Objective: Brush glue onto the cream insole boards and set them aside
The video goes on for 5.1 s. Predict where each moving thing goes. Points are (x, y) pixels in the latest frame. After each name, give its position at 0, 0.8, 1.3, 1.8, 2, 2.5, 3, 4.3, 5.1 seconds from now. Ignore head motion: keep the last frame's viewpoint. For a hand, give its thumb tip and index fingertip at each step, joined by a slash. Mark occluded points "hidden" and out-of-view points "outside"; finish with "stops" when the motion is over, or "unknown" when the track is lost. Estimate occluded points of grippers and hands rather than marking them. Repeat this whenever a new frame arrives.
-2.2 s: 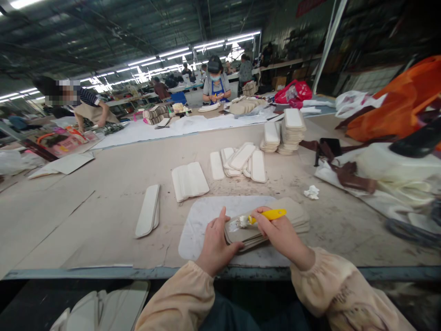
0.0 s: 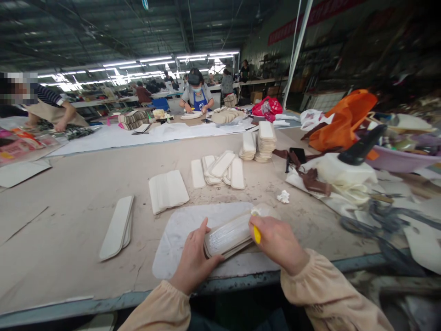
yellow glue brush: (256, 228) (274, 212) (284, 206) (294, 200) (297, 200) (296, 202) (296, 201) (275, 199) (272, 203)
left hand: (218, 255)/(208, 219) (218, 256)/(209, 220) (200, 234)/(197, 218) (187, 203)/(182, 199) (187, 200)/(182, 203) (184, 198)/(182, 200) unknown
right hand: (253, 227)/(251, 229) (266, 210)/(265, 211) unknown

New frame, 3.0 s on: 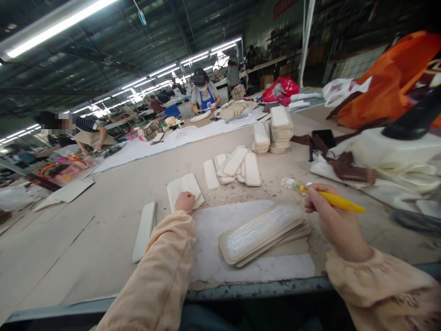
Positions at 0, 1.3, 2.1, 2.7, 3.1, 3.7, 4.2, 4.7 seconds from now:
yellow glue brush: (324, 196) (296, 195) (294, 199) (292, 200) (259, 231) (300, 205) (316, 190) (291, 186)
cream insole board: (263, 233) (263, 233) (263, 233) (263, 233) (263, 233) (263, 233) (255, 228) (252, 238)
white insole layer: hidden (259, 229) (258, 230) (258, 232) (255, 231) (259, 231) (254, 225) (253, 236)
right hand: (308, 189)/(307, 190) (279, 205)/(287, 192) (282, 210)/(284, 197) (282, 211)/(281, 201) (251, 245)/(251, 231) (286, 211)/(292, 204) (288, 198)/(308, 186) (267, 187)/(281, 183)

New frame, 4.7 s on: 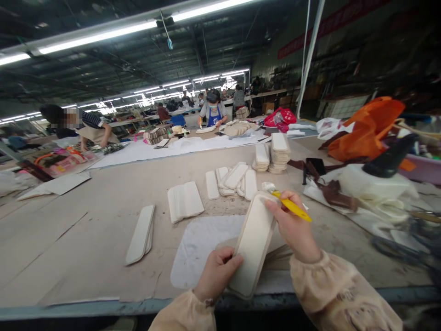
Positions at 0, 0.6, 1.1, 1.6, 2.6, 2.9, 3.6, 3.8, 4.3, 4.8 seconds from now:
yellow glue brush: (288, 203) (292, 206) (290, 208) (288, 211) (246, 243) (262, 235) (294, 229) (261, 240) (272, 237) (303, 224)
cream insole board: (254, 245) (260, 251) (232, 250) (139, 231) (146, 231) stops
white insole layer: (254, 243) (260, 250) (233, 248) (140, 230) (146, 230) stops
left hand: (245, 256)/(242, 267) (253, 260)/(250, 272) (222, 254)/(229, 253) (147, 220)/(145, 224) (231, 273)/(223, 245) (231, 270)/(224, 245) stops

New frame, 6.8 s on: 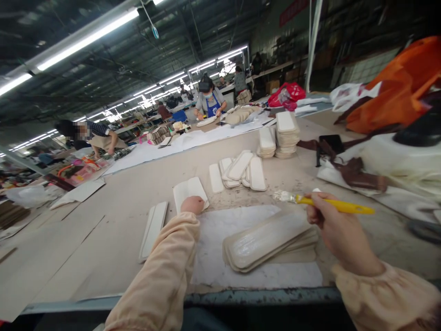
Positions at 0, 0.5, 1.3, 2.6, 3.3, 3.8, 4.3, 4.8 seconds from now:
yellow glue brush: (324, 203) (317, 199) (305, 211) (277, 224) (288, 217) (325, 199) (316, 200) (322, 196)
cream insole board: (269, 237) (269, 237) (269, 237) (269, 237) (269, 237) (261, 238) (265, 229) (270, 229)
white insole layer: hidden (247, 207) (265, 236) (263, 238) (260, 238) (260, 235) (263, 227) (271, 228)
left hand: (204, 200)/(203, 203) (221, 214)/(219, 216) (234, 245)/(233, 251) (234, 245)/(231, 242) (237, 245)/(233, 243) (241, 249)/(233, 249) (231, 248)/(222, 250) (257, 262)/(255, 258)
right hand: (316, 195)/(305, 198) (308, 195)/(308, 195) (289, 218)/(294, 209) (275, 235)/(269, 226) (282, 229)/(279, 217) (300, 205)/(318, 197) (297, 197)/(307, 197) (297, 195)/(316, 194)

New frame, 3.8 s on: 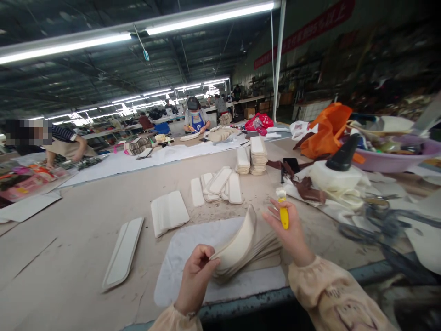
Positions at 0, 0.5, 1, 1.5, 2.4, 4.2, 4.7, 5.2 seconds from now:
yellow glue brush: (283, 210) (276, 211) (280, 208) (284, 208) (279, 210) hidden (270, 208) (255, 230)
cream insole board: (236, 247) (239, 238) (245, 238) (250, 239) (250, 248) (132, 240) (134, 233) (125, 248)
white insole layer: (235, 245) (239, 236) (246, 235) (250, 238) (249, 246) (132, 238) (134, 232) (125, 247)
left hand: (218, 259)/(211, 261) (209, 258)/(200, 262) (232, 270)/(231, 267) (235, 272)/(231, 276) (243, 273)/(243, 285) (135, 236)/(132, 244) (145, 241)/(138, 239) (227, 280)/(212, 246)
right hand: (266, 215)/(279, 209) (263, 209)/(271, 209) (263, 207)/(276, 206) (267, 206)/(280, 207) (262, 210)/(276, 209) unknown

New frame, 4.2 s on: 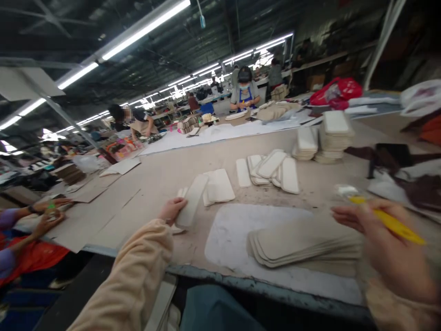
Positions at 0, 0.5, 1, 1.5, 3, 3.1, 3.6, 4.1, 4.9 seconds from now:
yellow glue brush: hidden (369, 207) (334, 228) (295, 230) (319, 235) (305, 239) (305, 241) (298, 235) (380, 219)
left hand: (192, 199)/(190, 205) (199, 205)/(193, 203) (277, 265)/(261, 228) (276, 261)/(266, 233) (278, 262)/(267, 234) (278, 263)/(267, 235) (279, 265)/(268, 236) (279, 265)/(269, 235) (277, 261)/(267, 234)

